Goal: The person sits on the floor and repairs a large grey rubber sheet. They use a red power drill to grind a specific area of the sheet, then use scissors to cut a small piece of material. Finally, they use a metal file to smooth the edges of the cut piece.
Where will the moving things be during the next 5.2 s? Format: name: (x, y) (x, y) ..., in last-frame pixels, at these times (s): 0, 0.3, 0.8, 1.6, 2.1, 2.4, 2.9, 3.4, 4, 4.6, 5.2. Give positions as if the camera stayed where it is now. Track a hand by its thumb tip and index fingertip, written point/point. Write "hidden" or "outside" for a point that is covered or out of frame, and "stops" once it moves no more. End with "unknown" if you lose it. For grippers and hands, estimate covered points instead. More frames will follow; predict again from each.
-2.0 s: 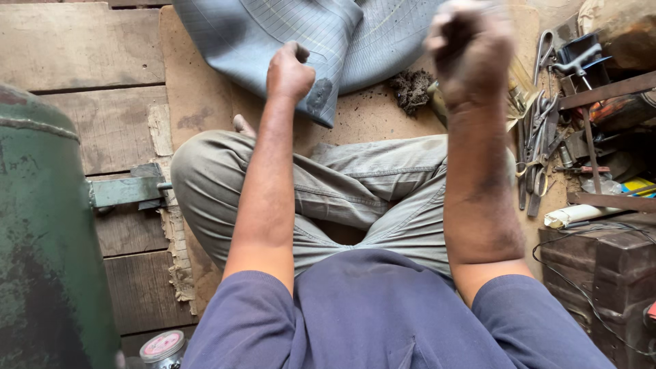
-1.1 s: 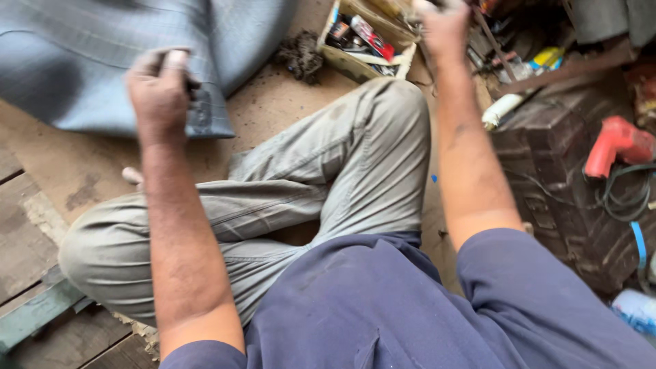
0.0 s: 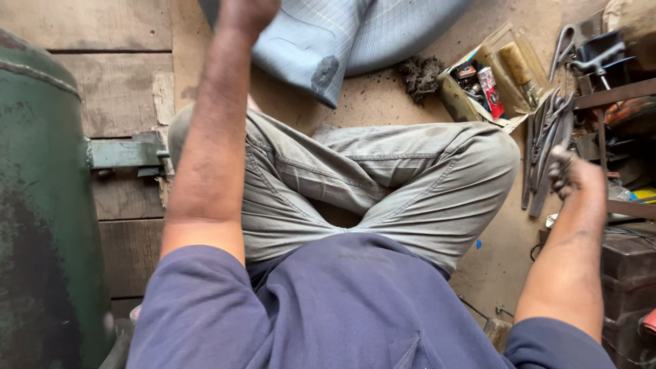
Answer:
large metal scissors with brass handles: (562, 159) (519, 83) (406, 42) (390, 70) (358, 68) (348, 64) (347, 63) (347, 64) (407, 63) (413, 28) (413, 28)
thin white thread: hidden hidden (311, 24) (327, 21) (327, 27) hidden hidden hidden (331, 11) (337, 12) (348, 26)
right hand: (551, 145)/(551, 152) (496, 84)/(508, 81) (388, 75)/(417, 79) (386, 105)/(413, 92) (363, 99)/(388, 78) (355, 98)/(380, 77) (351, 99)/(378, 76) (353, 101)/(383, 77) (409, 84)/(425, 77) (338, 32)/outside (383, 48)/(386, 34)

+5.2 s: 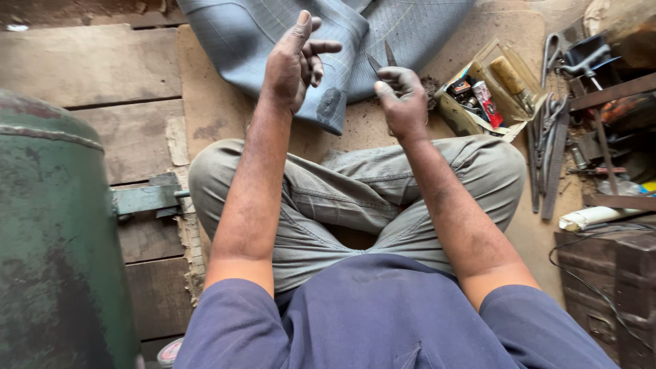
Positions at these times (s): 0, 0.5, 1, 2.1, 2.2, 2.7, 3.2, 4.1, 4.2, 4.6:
thin white thread: (346, 70) (331, 79) (334, 91) (359, 89) (361, 88) (405, 61) (375, 62) (359, 63) stops
left hand: (299, 16)/(319, 21) (298, 35)/(333, 35) (313, 39)/(340, 40) (344, 92)/(343, 90) (343, 92)/(341, 91) (326, 78)/(322, 81) (260, 84)/(260, 79) (261, 68)/(260, 67) (267, 66)/(263, 65) (320, 64)/(318, 63)
right hand: (380, 84)/(381, 72) (334, 102)/(323, 88) (339, 102)/(335, 93) (375, 84)/(373, 81) (381, 76)/(382, 73) (500, 32)/(500, 37) (504, 39)/(499, 40) (479, 42)/(476, 44) (465, 45)/(464, 48) (406, 66)/(406, 63)

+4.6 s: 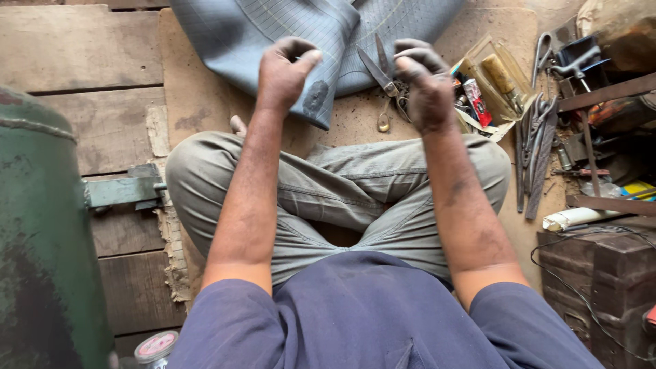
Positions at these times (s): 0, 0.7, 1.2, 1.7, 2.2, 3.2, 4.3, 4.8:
thin white thread: (357, 57) (363, 67) (365, 63) (362, 58) (375, 59) (381, 67) stops
left hand: (318, 55)/(316, 53) (356, 72)/(358, 68) (361, 70)/(357, 69) (354, 62)/(360, 52) (366, 70)/(368, 52) (379, 71)/(384, 65) (385, 71)/(389, 64) (384, 66)/(386, 58)
right hand: (406, 61)/(406, 57) (380, 52)/(376, 51) (379, 51)/(375, 49) (381, 49)/(378, 46) (400, 32)/(398, 29) (392, 70)/(384, 65) (395, 74)/(387, 69) (392, 69)/(385, 66)

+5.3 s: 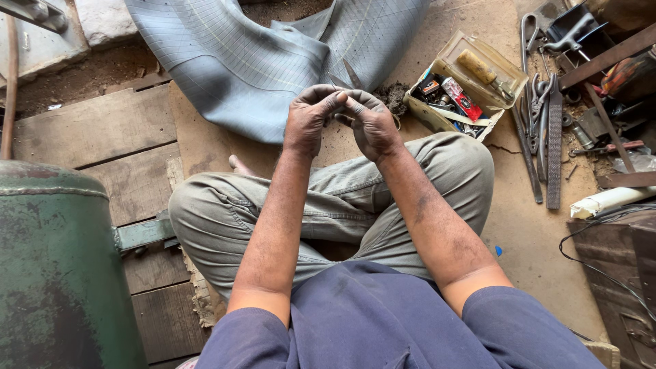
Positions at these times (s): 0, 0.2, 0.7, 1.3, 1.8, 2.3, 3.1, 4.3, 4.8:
thin white thread: (344, 96) (347, 98) (346, 99) (343, 99) (348, 103) (344, 103) (338, 105) stops
left hand: (339, 95)/(338, 91) (342, 96)/(341, 92) (341, 100)/(343, 91) (336, 95)/(333, 93) (343, 103)/(345, 96) (338, 102)/(339, 96) (333, 104)/(335, 99) (329, 103)/(330, 98) (328, 102)/(328, 97)

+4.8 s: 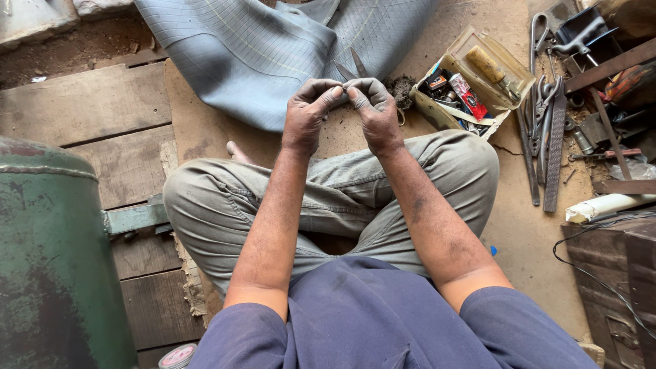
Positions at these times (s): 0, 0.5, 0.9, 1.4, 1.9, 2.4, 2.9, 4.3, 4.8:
thin white thread: (342, 94) (334, 104) (333, 104) (335, 104) (333, 104) (336, 104) (339, 105) (345, 98) (346, 98)

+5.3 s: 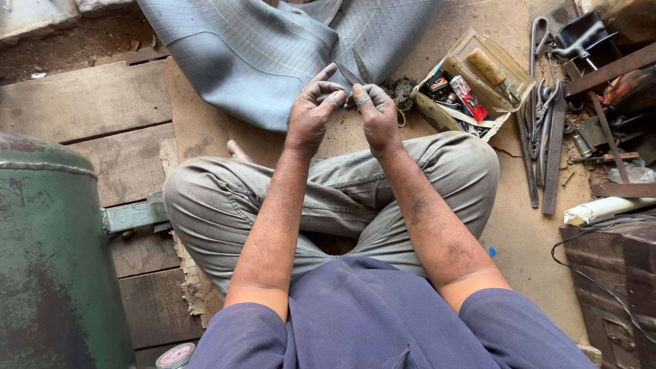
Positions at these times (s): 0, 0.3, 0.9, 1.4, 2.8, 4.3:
thin white thread: (346, 96) (347, 95) (347, 95) (346, 96) (314, 85) (325, 91)
left hand: (341, 94)/(344, 93) (341, 92)/(344, 92) (340, 93)/(344, 97) (340, 94)/(343, 99) (304, 82)/(306, 81) (317, 86)/(318, 93)
right hand: (358, 88)/(351, 97) (355, 87)/(349, 95) (353, 88)/(350, 96) (354, 89)/(351, 98) (446, 91)/(455, 82) (354, 101)/(355, 88)

